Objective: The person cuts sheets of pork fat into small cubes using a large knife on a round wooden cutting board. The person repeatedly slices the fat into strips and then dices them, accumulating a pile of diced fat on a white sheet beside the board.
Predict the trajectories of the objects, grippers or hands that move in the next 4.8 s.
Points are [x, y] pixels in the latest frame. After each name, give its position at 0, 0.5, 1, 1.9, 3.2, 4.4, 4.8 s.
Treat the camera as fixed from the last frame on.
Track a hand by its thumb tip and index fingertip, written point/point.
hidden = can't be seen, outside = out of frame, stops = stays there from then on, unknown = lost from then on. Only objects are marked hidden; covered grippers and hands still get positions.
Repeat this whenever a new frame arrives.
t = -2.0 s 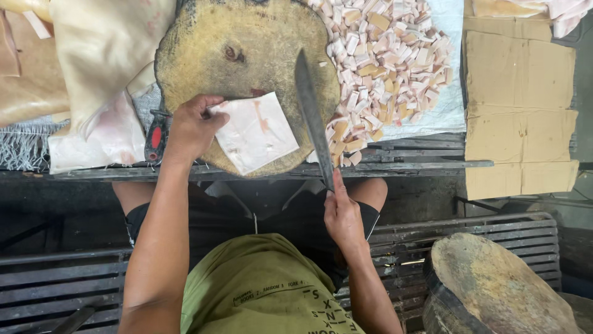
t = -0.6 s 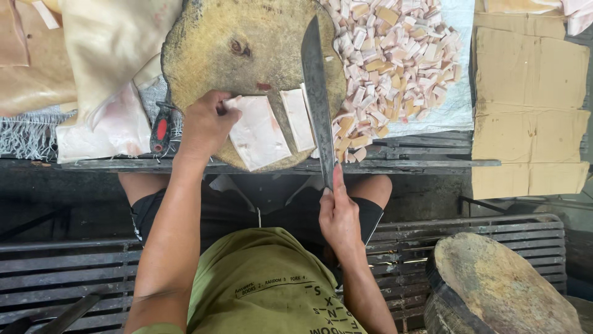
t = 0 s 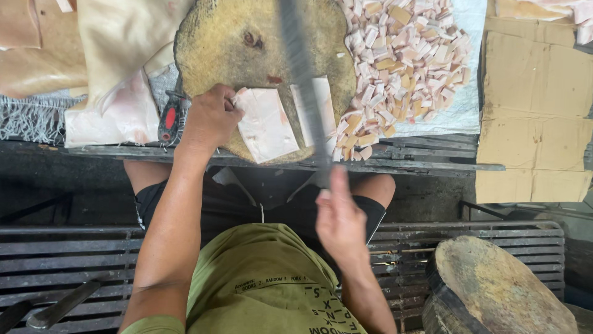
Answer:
large machete-style knife: [310, 102] [286, 143] [331, 115] [270, 127] [395, 110] [296, 128] [364, 105]
square slab of pork fat: [266, 125] [259, 136] [272, 110] [220, 137] [279, 124] [274, 127] [270, 128]
left hand: [240, 110]/[231, 97] [249, 128]/[234, 116] [273, 103]/[275, 92] [224, 128]/[220, 119] [264, 145]/[267, 128] [254, 150]/[258, 133] [247, 150]/[256, 136]
right hand: [324, 198]/[343, 168] [312, 211]/[316, 177] [332, 188]/[348, 161] [299, 205]/[304, 172] [362, 201]/[390, 187] [320, 202]/[324, 172] [342, 200]/[368, 185]

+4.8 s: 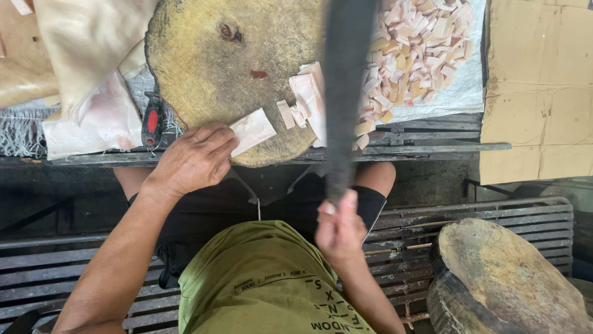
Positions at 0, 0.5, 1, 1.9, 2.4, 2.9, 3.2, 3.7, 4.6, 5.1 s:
large machete-style knife: [343, 102] [332, 101] [321, 108] [337, 124] [371, 129] [377, 130] [293, 135] [325, 111] [294, 128] [302, 125]
pork fat strip with pink streak: [309, 104] [309, 104] [309, 104] [309, 104] [340, 91] [361, 62] [292, 60] [282, 141] [266, 151] [266, 147]
left hand: [225, 157]/[233, 142] [229, 155]/[236, 141] [229, 152]/[235, 140] [261, 157]/[253, 120] [339, 82]/[329, 61] [328, 72]/[324, 70] [264, 59]/[267, 51] [259, 159]/[254, 132] [252, 148]/[250, 139] [254, 146]/[250, 138]
right hand: [328, 203]/[352, 187] [334, 199]/[320, 198] [316, 210]/[338, 188] [338, 198]/[352, 167] [360, 188]/[377, 163] [365, 191]/[383, 166] [324, 212]/[329, 182] [337, 190]/[350, 164] [321, 204]/[325, 177] [325, 202]/[333, 174]

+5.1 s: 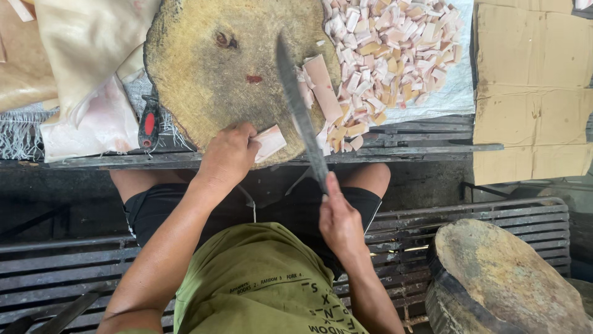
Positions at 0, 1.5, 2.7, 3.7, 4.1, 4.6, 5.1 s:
large machete-style knife: [303, 125] [357, 130] [349, 131] [323, 115] [379, 106] [347, 106] [328, 114]
pork fat strip: [323, 88] [323, 88] [288, 124] [270, 137] stops
pork fat strip with pink streak: [267, 144] [310, 101] hidden hidden hidden hidden hidden
left hand: [256, 146]/[252, 138] [310, 124]/[306, 91] [267, 141]/[280, 130] [236, 155]/[250, 144] [238, 154]/[253, 143] [244, 151]/[257, 142] [245, 149]/[255, 140]
right hand: [325, 202]/[333, 174] [355, 199]/[367, 172] [347, 200]/[361, 173] [330, 205]/[343, 180] [351, 210]/[377, 197] [338, 206]/[360, 189] [326, 210]/[342, 192]

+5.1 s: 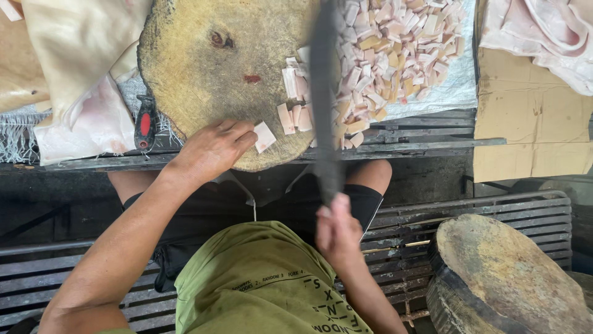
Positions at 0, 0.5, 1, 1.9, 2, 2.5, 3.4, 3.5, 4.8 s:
large machete-style knife: [324, 111] [283, 150] [358, 81] [315, 75] [313, 65] [400, 80] [337, 90] [374, 79] [301, 111]
pork fat strip: [317, 70] [317, 70] hidden hidden hidden hidden [294, 106] [290, 104] [279, 118]
left hand: [241, 148]/[250, 139] [240, 155]/[238, 152] [226, 126]/[221, 109] [284, 108]/[286, 84] [296, 114]/[303, 93] [339, 109]/[334, 91] [269, 113]/[267, 104] [265, 111]/[262, 100] [265, 119]/[258, 108]
right hand: [323, 209]/[339, 192] [323, 221]/[327, 193] [363, 157]/[373, 131] [319, 126]/[330, 94] [317, 119]/[330, 85] [381, 135]/[401, 112] [346, 166]/[359, 139] [362, 168]/[384, 145] [326, 179]/[331, 149]

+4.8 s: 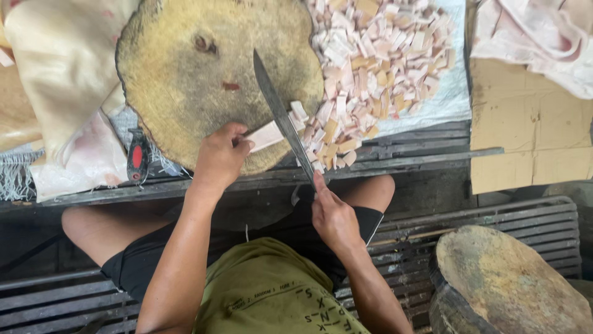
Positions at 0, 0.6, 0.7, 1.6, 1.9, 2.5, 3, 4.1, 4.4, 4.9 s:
large machete-style knife: [287, 128] [299, 121] [325, 112] [332, 118] [405, 119] [395, 125] [402, 125] [345, 124] [333, 110] [326, 116]
pork fat strip: hidden hidden hidden hidden hidden hidden hidden [276, 128] [266, 133] [261, 136]
left hand: [251, 138]/[245, 127] [249, 138]/[247, 133] [250, 137]/[247, 134] [277, 136]/[267, 122] [323, 85]/[331, 70] [339, 73]/[349, 69] [358, 48]/[368, 37] [263, 135]/[256, 121] [243, 152]/[241, 133] [241, 152]/[238, 132]
right hand: [317, 195]/[319, 166] [325, 202]/[333, 176] [329, 204]/[344, 182] [340, 195]/[352, 166] [381, 185]/[401, 162] [379, 178]/[398, 157] [381, 185]/[402, 162] [345, 193]/[359, 165] [345, 198]/[360, 171] [341, 208]/[355, 183]

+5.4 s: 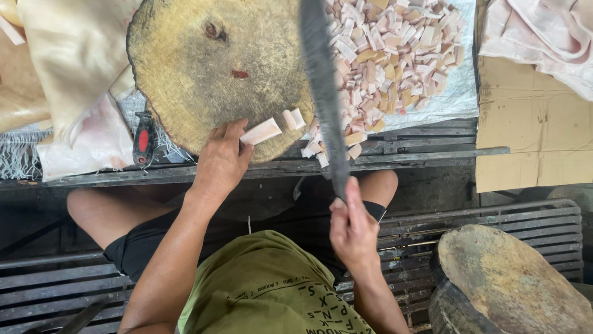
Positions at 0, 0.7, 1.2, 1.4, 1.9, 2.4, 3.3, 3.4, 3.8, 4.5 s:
large machete-style knife: [328, 111] [267, 138] [270, 158] [336, 111] [257, 97] [101, 83] [272, 0] outside [418, 83] [388, 93]
large sheet of pork skin and fat: [79, 67] [79, 67] [79, 67] [79, 67] [79, 67] [79, 67] [219, 97] [275, 102] [325, 59] [348, 69]
left hand: [249, 145]/[242, 121] [252, 149]/[242, 127] [226, 143]/[211, 126] [238, 149]/[227, 128] [217, 127]/[200, 100] [82, 141]/[32, 104] outside outside [305, 25]/[276, 14] [358, 98]/[333, 79]
right hand: [338, 205]/[353, 180] [309, 213]/[311, 186] [320, 222]/[324, 193] [349, 176]/[361, 154] [273, 153]/[278, 123] [135, 136]/[135, 99] [273, 108]/[288, 75] [309, 104]/[330, 71] [385, 141]/[412, 113] [368, 141]/[383, 119]

